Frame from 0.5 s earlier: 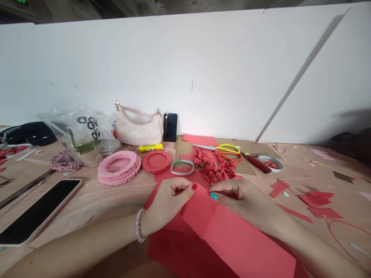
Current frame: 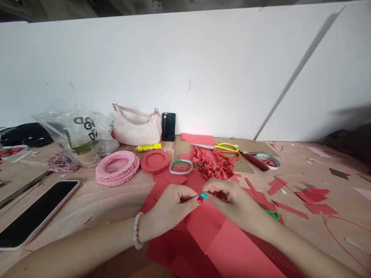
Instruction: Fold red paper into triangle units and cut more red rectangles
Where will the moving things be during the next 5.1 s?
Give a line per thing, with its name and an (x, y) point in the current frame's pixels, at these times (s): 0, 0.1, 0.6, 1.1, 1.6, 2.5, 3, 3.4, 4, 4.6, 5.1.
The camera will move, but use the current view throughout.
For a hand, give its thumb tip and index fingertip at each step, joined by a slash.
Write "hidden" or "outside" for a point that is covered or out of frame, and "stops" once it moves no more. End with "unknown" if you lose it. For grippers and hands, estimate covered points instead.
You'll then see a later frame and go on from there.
long red paper strip: (226, 243) (232, 241) (225, 225) (174, 226) (179, 225) (185, 229) (188, 231) (188, 232) (186, 231) (187, 221) (187, 220)
green utility knife: (271, 215) (271, 215) (251, 225) (237, 231) (227, 236) (230, 217) (231, 216) (232, 226) (227, 220) (221, 214) (219, 210)
left hand: (198, 197)/(187, 208) (201, 197)/(188, 209) (197, 186)/(197, 194) (185, 188)/(192, 179) (190, 189)/(195, 170) unknown
right hand: (206, 193)/(205, 203) (209, 187)/(209, 196) (215, 169)/(218, 177) unknown

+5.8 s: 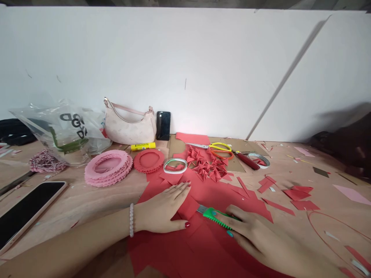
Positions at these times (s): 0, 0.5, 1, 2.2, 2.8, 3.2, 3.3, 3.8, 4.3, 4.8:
long red paper strip: (181, 218) (178, 218) (178, 217) (176, 211) (221, 228) (203, 181) (199, 167) (185, 153) (186, 156) (188, 157)
green utility knife: (216, 217) (206, 207) (205, 205) (232, 204) stops
left hand: (187, 224)/(192, 188) (185, 224)/(189, 191) (186, 225)/(190, 192) (183, 195)/(188, 194) (193, 189)/(181, 194) (181, 171)/(175, 179) (176, 165)/(171, 172) (168, 161)/(165, 165) stops
right hand: (239, 230)/(212, 214) (220, 220)/(200, 206) (215, 215)/(199, 202) (207, 218)/(195, 198) (206, 186)/(204, 194) (195, 271)/(188, 235) (194, 252)/(190, 219) (188, 196)/(179, 200) (187, 207)/(181, 186) (179, 200)/(178, 181)

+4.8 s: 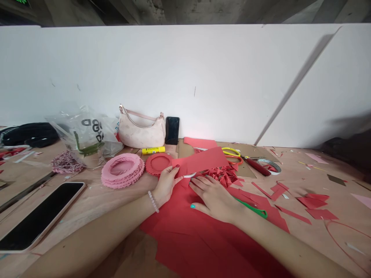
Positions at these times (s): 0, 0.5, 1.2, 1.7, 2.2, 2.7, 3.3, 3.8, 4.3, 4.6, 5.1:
long red paper strip: (199, 161) (216, 167) (207, 170) (203, 174) (188, 205) (191, 203) (200, 179) (205, 165) (190, 158) (186, 158) (190, 163)
left hand: (181, 167)/(178, 171) (190, 174)/(187, 184) (191, 173)/(193, 175) (191, 175)/(192, 178) unknown
right hand: (192, 204)/(189, 185) (202, 176)/(204, 186) (202, 181)/(203, 185) (203, 184)/(202, 190) (206, 193)/(196, 183) (204, 190)/(199, 180) (201, 181)/(199, 183) (201, 182)/(203, 190) (208, 178)/(211, 178) (212, 179)/(212, 179) (204, 189)/(198, 190)

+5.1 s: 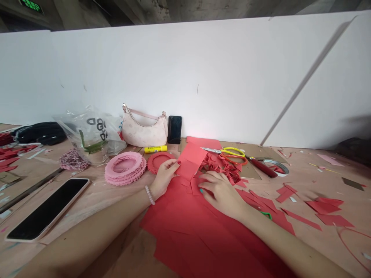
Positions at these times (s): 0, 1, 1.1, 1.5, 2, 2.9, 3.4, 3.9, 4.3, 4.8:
long red paper strip: (191, 162) (201, 191) (205, 190) (218, 204) (223, 211) (202, 219) (189, 231) (190, 247) (195, 245) (195, 244)
green utility knife: (264, 214) (264, 214) (264, 214) (264, 214) (264, 214) (264, 214) (238, 206) (231, 237) (231, 236) (230, 240)
small red paper square: (197, 185) (203, 198) (203, 195) (202, 201) (205, 202) (201, 201) (191, 209) hidden hidden hidden
left hand: (181, 162)/(183, 164) (199, 183)/(202, 184) (199, 180)/(199, 183) (198, 179)/(184, 187) (202, 184)/(187, 191) (195, 187)/(181, 198) (192, 185)/(195, 171) (201, 239)/(202, 205) (199, 262)/(208, 218) (191, 266)/(211, 224)
right hand: (205, 188)/(199, 190) (209, 180)/(205, 182) (212, 178)/(209, 183) (215, 181)/(210, 188) (214, 183)/(216, 194) (216, 178)/(218, 189) (248, 215)/(237, 210) (241, 247)/(229, 239) (243, 244)/(221, 227) (248, 251)/(225, 238)

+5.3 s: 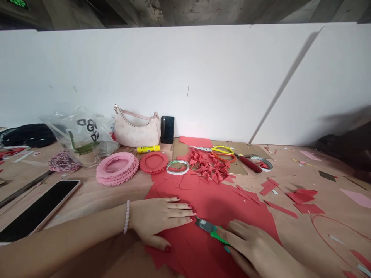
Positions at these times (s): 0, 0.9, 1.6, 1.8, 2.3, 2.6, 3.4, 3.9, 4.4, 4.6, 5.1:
long red paper strip: (181, 236) (178, 236) (177, 235) (177, 235) (177, 235) (177, 234) (176, 233) (178, 228) (200, 205) stops
green utility knife: (216, 232) (212, 231) (203, 226) (205, 226) (204, 226) (200, 223) (209, 202) (210, 203) (249, 221) stops
left hand: (173, 257)/(196, 221) (174, 268)/(190, 214) (176, 270)/(191, 214) stops
right hand: (230, 244)/(210, 230) (225, 241)/(206, 229) (215, 233)/(200, 222) (217, 233)/(203, 224) (214, 231)/(205, 228) (209, 227)/(201, 224) (219, 213)/(208, 201) (218, 214)/(206, 198) (199, 188)/(197, 196) (201, 191)/(197, 190) (202, 193)/(196, 186)

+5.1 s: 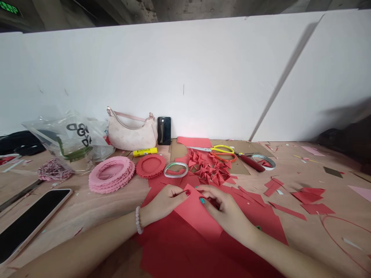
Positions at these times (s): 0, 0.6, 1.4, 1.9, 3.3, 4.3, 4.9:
long red paper strip: (199, 213) (200, 215) (204, 193) (198, 197) (196, 212) (200, 196) (207, 186)
left hand: (191, 192)/(176, 199) (190, 193)/(174, 202) (182, 184)/(176, 200) (187, 186)/(188, 194) (190, 191)/(185, 202) (190, 195)/(181, 206) (167, 179)/(164, 188)
right hand: (202, 198)/(196, 190) (202, 196)/(196, 190) (199, 194)/(202, 207) (198, 200)/(206, 213) (215, 211)/(194, 201) (207, 188)/(209, 198) (214, 182)/(211, 187)

